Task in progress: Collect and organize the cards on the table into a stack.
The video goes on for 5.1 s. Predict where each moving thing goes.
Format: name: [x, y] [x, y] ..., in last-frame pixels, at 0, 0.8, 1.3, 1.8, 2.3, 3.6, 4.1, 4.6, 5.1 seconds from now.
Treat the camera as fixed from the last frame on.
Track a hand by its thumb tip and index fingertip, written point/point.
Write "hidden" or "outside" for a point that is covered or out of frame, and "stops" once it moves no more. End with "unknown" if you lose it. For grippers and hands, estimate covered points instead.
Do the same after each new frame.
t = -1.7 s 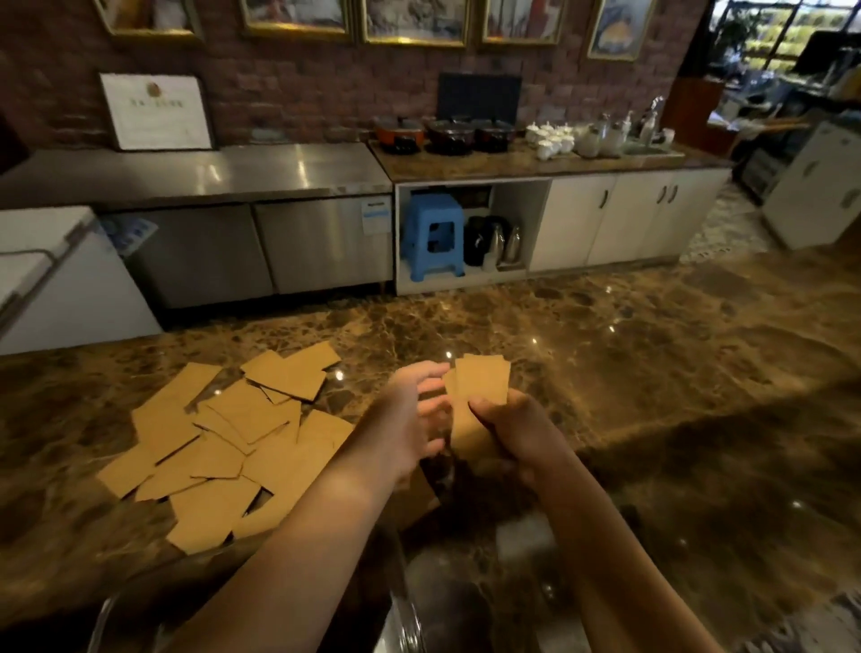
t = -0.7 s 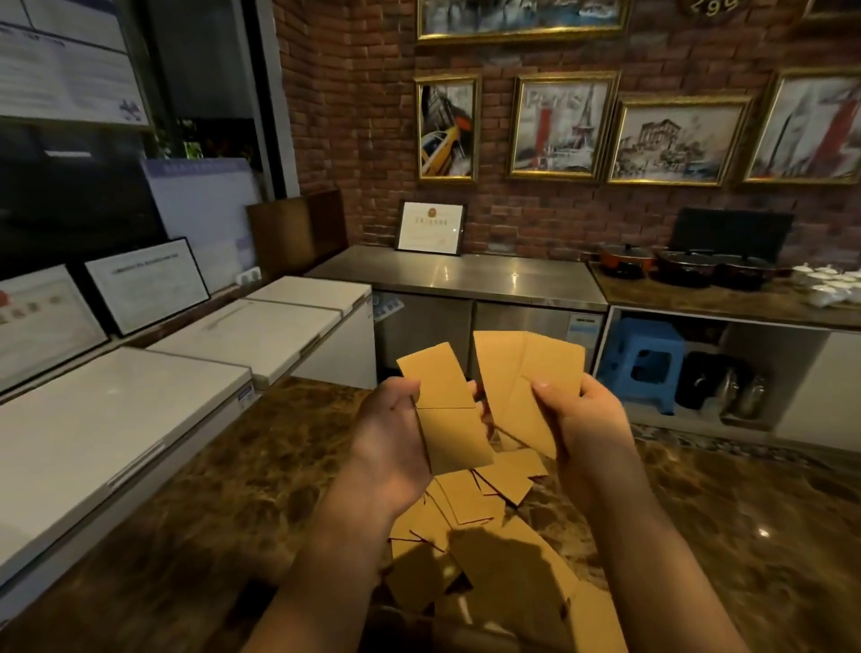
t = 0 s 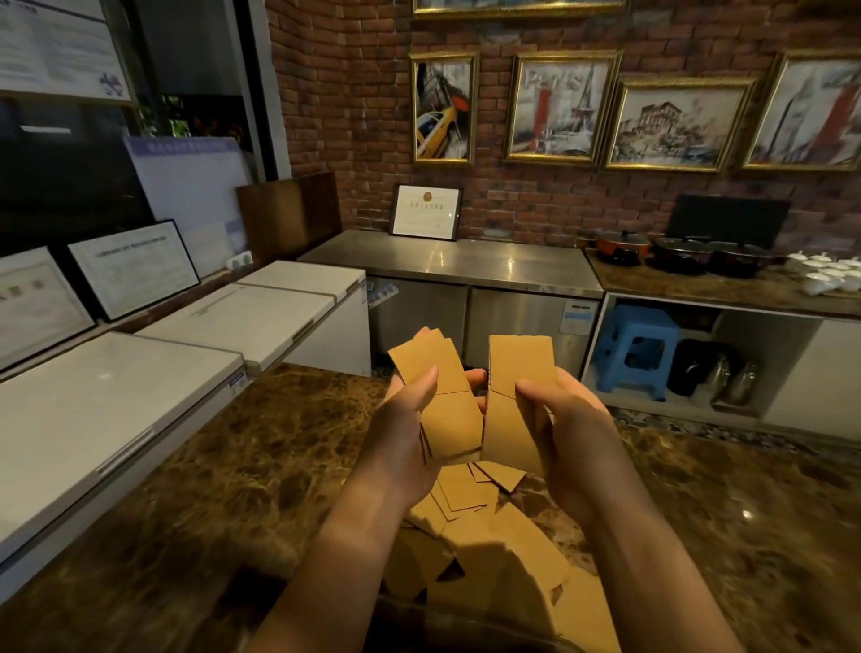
stack of brown cards: [440, 397] [409, 485] [435, 498] [471, 481] [449, 472] [435, 474] [455, 481] [468, 477] [459, 465]
few brown cards: hidden [495, 548] [519, 544] [514, 454] [521, 411] hidden hidden hidden hidden
few brown cards: hidden hidden hidden hidden hidden [503, 565] [573, 478] [546, 445] [532, 454]
left hand: [433, 366]/[438, 342] [410, 455]/[402, 432] [430, 455]/[432, 440] [469, 403]/[490, 411] [441, 395]/[464, 422] [420, 417]/[455, 435] [458, 430]/[480, 447] [476, 434]/[474, 422] [466, 419]/[458, 402]
right hand: [516, 380]/[512, 363] [482, 566]/[535, 530] [540, 511]/[549, 508] [547, 412]/[548, 408] [523, 422]/[544, 413] [497, 611]/[533, 534] [574, 468]/[569, 457] [552, 436]/[551, 423] [543, 438]/[544, 427]

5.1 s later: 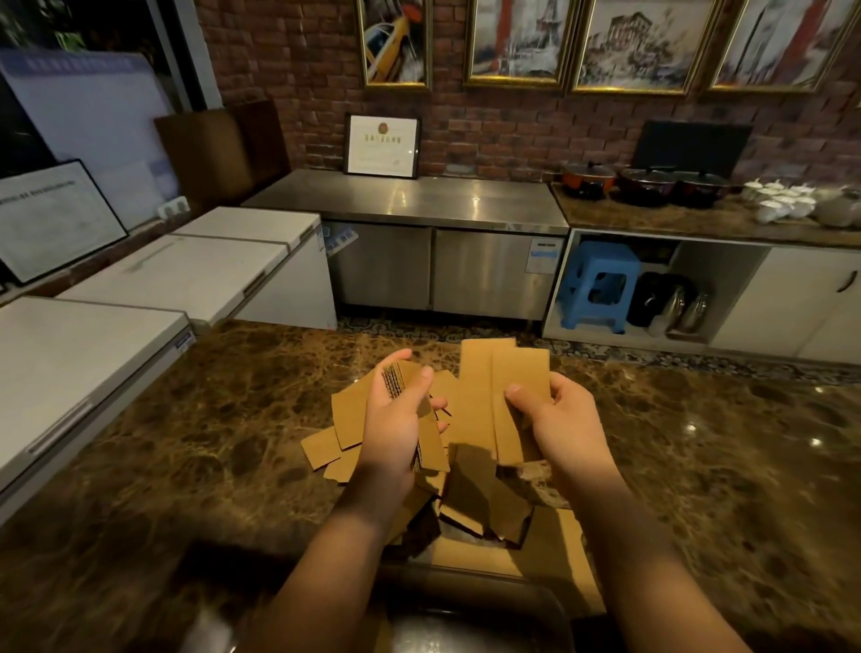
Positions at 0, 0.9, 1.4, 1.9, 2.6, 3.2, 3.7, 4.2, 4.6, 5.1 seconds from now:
stack of brown cards: [421, 417] [426, 430] [435, 411] [431, 412] [426, 408] [433, 425] [448, 408] [441, 409] [446, 411] [449, 417]
few brown cards: [498, 400] [482, 386] [494, 417] [513, 399] hidden hidden hidden hidden hidden hidden
few brown cards: hidden hidden hidden hidden [562, 557] [593, 492] [521, 396] [531, 402] [521, 409] [539, 385]
left hand: [426, 369]/[417, 351] [415, 350]/[436, 357] [453, 393]/[441, 336] [438, 389]/[435, 351] [441, 397]/[426, 343] [437, 388]/[458, 393] [473, 404]/[454, 347] [458, 409]/[444, 368] [440, 364]/[463, 365] [435, 364]/[454, 353]
right hand: [509, 382]/[510, 371] [502, 402]/[510, 391] [503, 422]/[494, 425] [516, 380]/[503, 368] [516, 421]/[533, 412] [581, 480]/[582, 475] [510, 384]/[519, 366] [527, 382]/[531, 375] [517, 390]/[502, 381] [526, 396]/[533, 373]

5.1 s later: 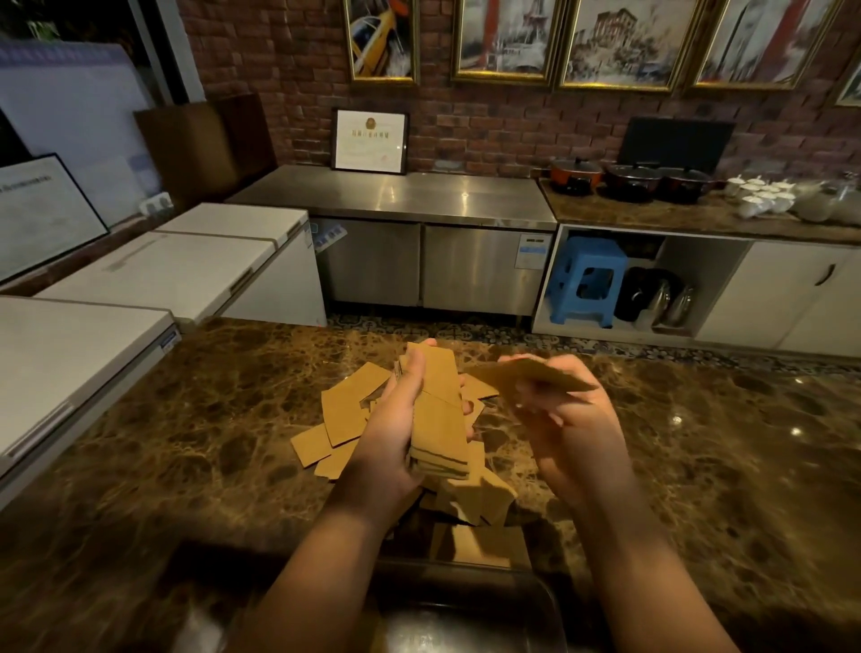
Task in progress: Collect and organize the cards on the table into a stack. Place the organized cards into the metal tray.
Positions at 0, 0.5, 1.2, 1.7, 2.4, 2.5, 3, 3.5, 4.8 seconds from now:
stack of brown cards: [439, 412] [459, 411] [598, 442] [629, 510] [641, 497] [639, 450] [472, 455] [391, 644] outside
left hand: [424, 359]/[443, 348] [450, 363]/[461, 346] [588, 387]/[586, 402] [610, 453]/[624, 474] [630, 443]/[630, 448] [643, 457]/[624, 395] [458, 487]/[480, 417] [281, 573]/[264, 482] [281, 615]/[310, 566]
right hand: [515, 389]/[522, 366] [479, 429]/[462, 422] [599, 469]/[610, 428] [682, 506]/[666, 491] [636, 512]/[670, 493] [642, 486]/[672, 469] [460, 498]/[481, 433] outside/[377, 574] outside/[362, 639]

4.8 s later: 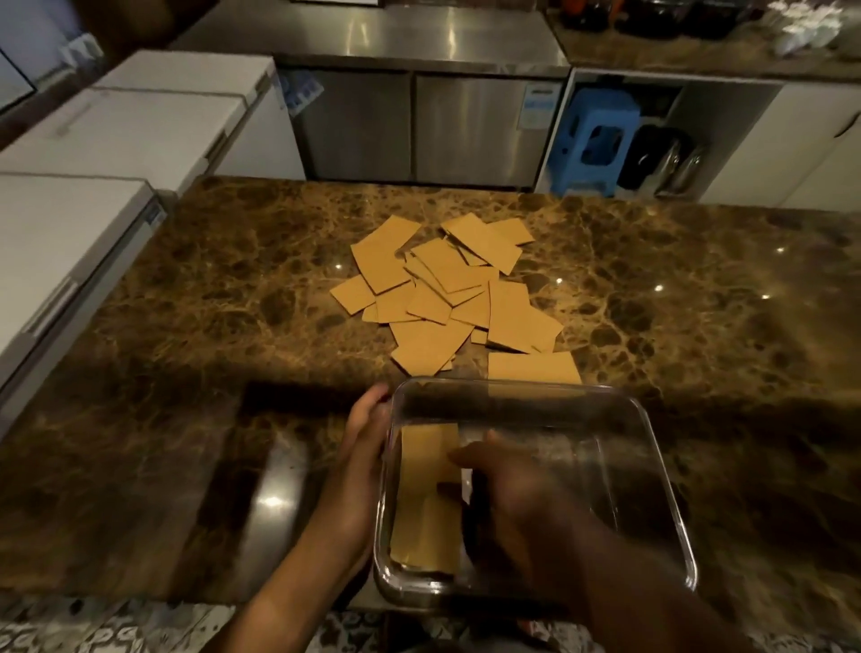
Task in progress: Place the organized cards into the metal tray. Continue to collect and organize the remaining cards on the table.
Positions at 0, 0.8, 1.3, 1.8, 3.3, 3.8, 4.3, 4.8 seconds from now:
stack of brown cards: [428, 495] [424, 450] stops
stack of brown cards: hidden [485, 278] [546, 218] [597, 147] [398, 275] [415, 303] [500, 202] [455, 212]
few brown cards: hidden hidden hidden hidden [481, 293] [472, 277] [569, 210] [583, 196]
left hand: [394, 406]/[401, 376] [486, 287]/[481, 305] [535, 182]/[557, 188] [486, 133]/[523, 163] [392, 253]/[388, 238] [410, 274]/[423, 287] [520, 117]/[499, 121] [456, 185]/[446, 142]
right hand: [442, 461]/[446, 439] [526, 315]/[538, 315] [557, 221]/[552, 196] [595, 178]/[605, 141] [482, 269]/[499, 283] [460, 287]/[461, 278] [552, 207]/[533, 200] [577, 179]/[563, 168]

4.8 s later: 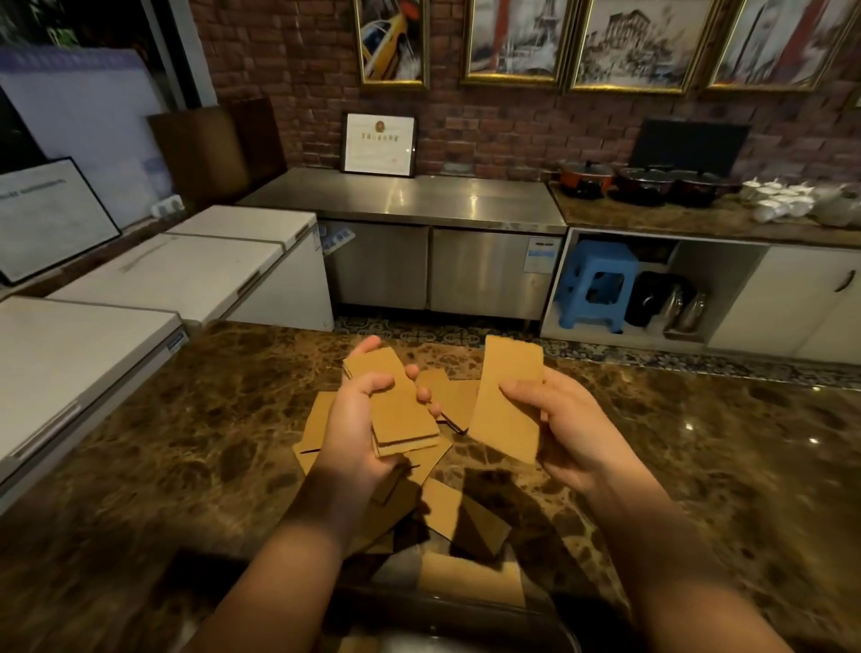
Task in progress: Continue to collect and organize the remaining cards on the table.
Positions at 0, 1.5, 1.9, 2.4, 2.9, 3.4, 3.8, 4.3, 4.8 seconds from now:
stack of brown cards: [393, 400] [353, 444] [437, 444] [429, 456] [416, 426] [437, 430] [439, 443] [347, 471] [407, 445]
few brown cards: hidden [471, 416] [501, 415] [517, 416] [552, 418] [527, 419] hidden hidden hidden
brown card: [465, 518] [465, 518] [465, 518] [465, 518] [465, 518] [465, 518] [465, 518] [453, 514] [472, 423]
left hand: [394, 375]/[389, 337] [343, 409]/[345, 395] [461, 413]/[439, 374] [420, 374]/[430, 377] [417, 387]/[424, 351] [425, 367]/[445, 362] [454, 406]/[453, 386] [342, 435]/[352, 429] [438, 451]/[417, 407]
right hand: [498, 384]/[491, 369] [476, 427]/[477, 403] [508, 418]/[506, 400] [519, 437]/[537, 399] [539, 412]/[538, 386] [523, 422]/[518, 396] [435, 452]/[445, 406] [450, 528]/[464, 507] [475, 420]/[462, 399]

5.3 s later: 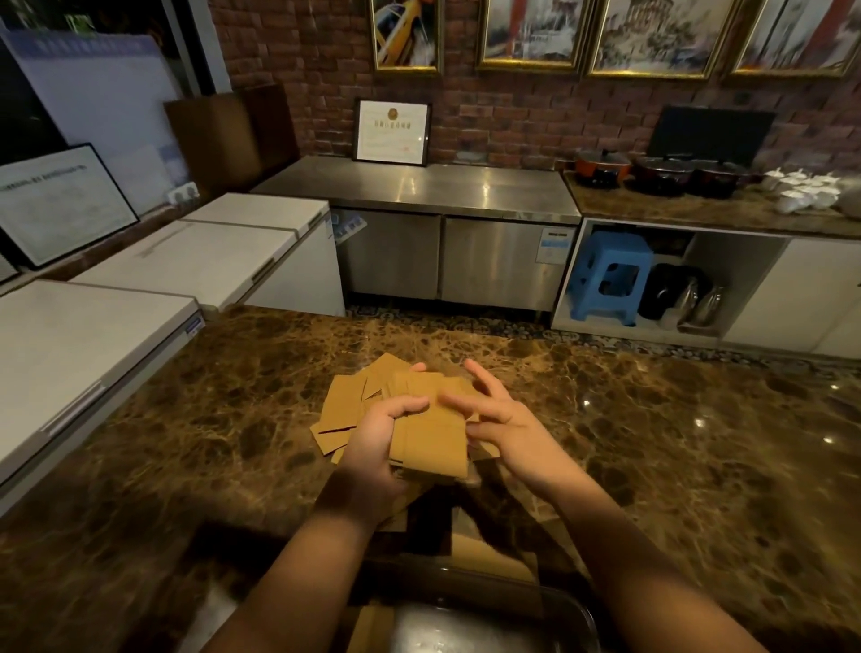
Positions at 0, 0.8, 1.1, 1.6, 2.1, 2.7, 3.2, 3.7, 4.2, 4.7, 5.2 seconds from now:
stack of brown cards: [428, 425] [396, 414] [426, 409] [440, 444] [402, 416] [433, 443] [380, 421] [312, 419] [300, 426] [308, 433] [387, 423]
few brown cards: hidden [496, 387] [526, 377] [504, 490] [539, 395] [504, 449] hidden hidden hidden hidden hidden
few brown cards: [494, 563] [494, 563] [494, 563] [494, 563] [494, 563] [494, 563] [485, 565] [411, 473] [388, 452] [378, 451] [462, 407]
left hand: [432, 406]/[442, 391] [396, 382]/[405, 362] [427, 366]/[446, 368] [460, 411]/[462, 414] [405, 395]/[393, 345] [451, 394]/[462, 369] [389, 412]/[383, 361] [308, 394]/[290, 365] [291, 399]/[278, 372] [292, 392]/[292, 380] [389, 378]/[389, 344]
right hand: [465, 427]/[430, 392] [494, 390]/[492, 378] [511, 397]/[512, 368] [472, 473]/[465, 434] [519, 424]/[515, 399] [494, 427]/[490, 416] [480, 553]/[479, 498] [410, 489]/[401, 456] [382, 465]/[392, 447] [372, 456]/[374, 436] [464, 393]/[455, 375]

